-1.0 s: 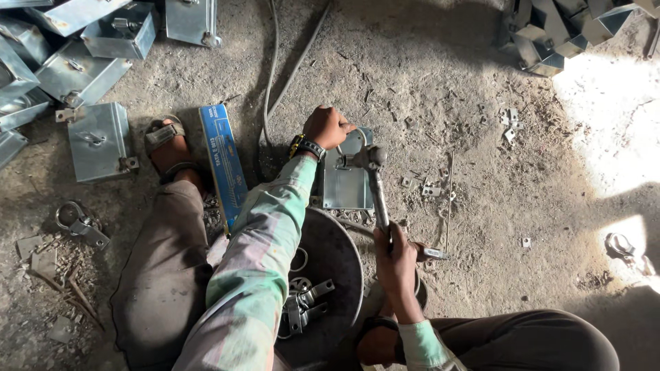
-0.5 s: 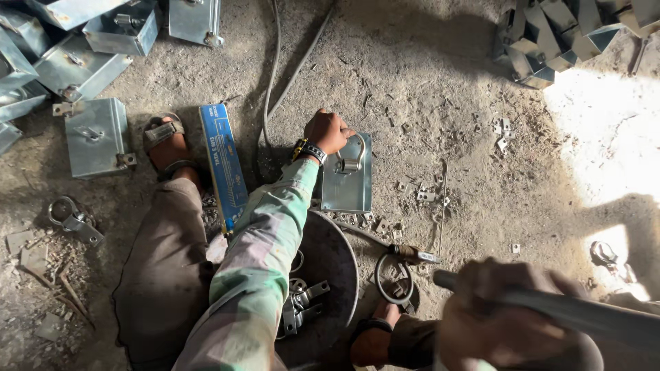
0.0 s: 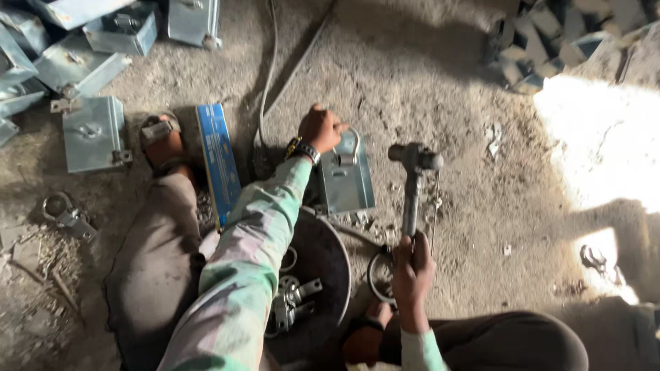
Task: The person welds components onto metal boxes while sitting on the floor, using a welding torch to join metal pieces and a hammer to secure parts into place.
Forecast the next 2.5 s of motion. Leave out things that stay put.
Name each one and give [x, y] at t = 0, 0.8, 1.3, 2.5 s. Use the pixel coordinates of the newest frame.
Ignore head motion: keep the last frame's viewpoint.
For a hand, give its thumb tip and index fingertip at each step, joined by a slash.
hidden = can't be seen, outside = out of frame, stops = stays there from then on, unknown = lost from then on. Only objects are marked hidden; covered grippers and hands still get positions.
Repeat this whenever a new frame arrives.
ball-peen hammer: [411, 194] [361, 242] [399, 232] [369, 194]
left hand: [346, 130]/[336, 134] [340, 122]/[333, 128] [332, 120]/[324, 128] [342, 133]/[330, 136]
right hand: [405, 242]/[402, 239] [366, 285]/[356, 278] [389, 272]/[383, 267] [378, 231]/[374, 230]

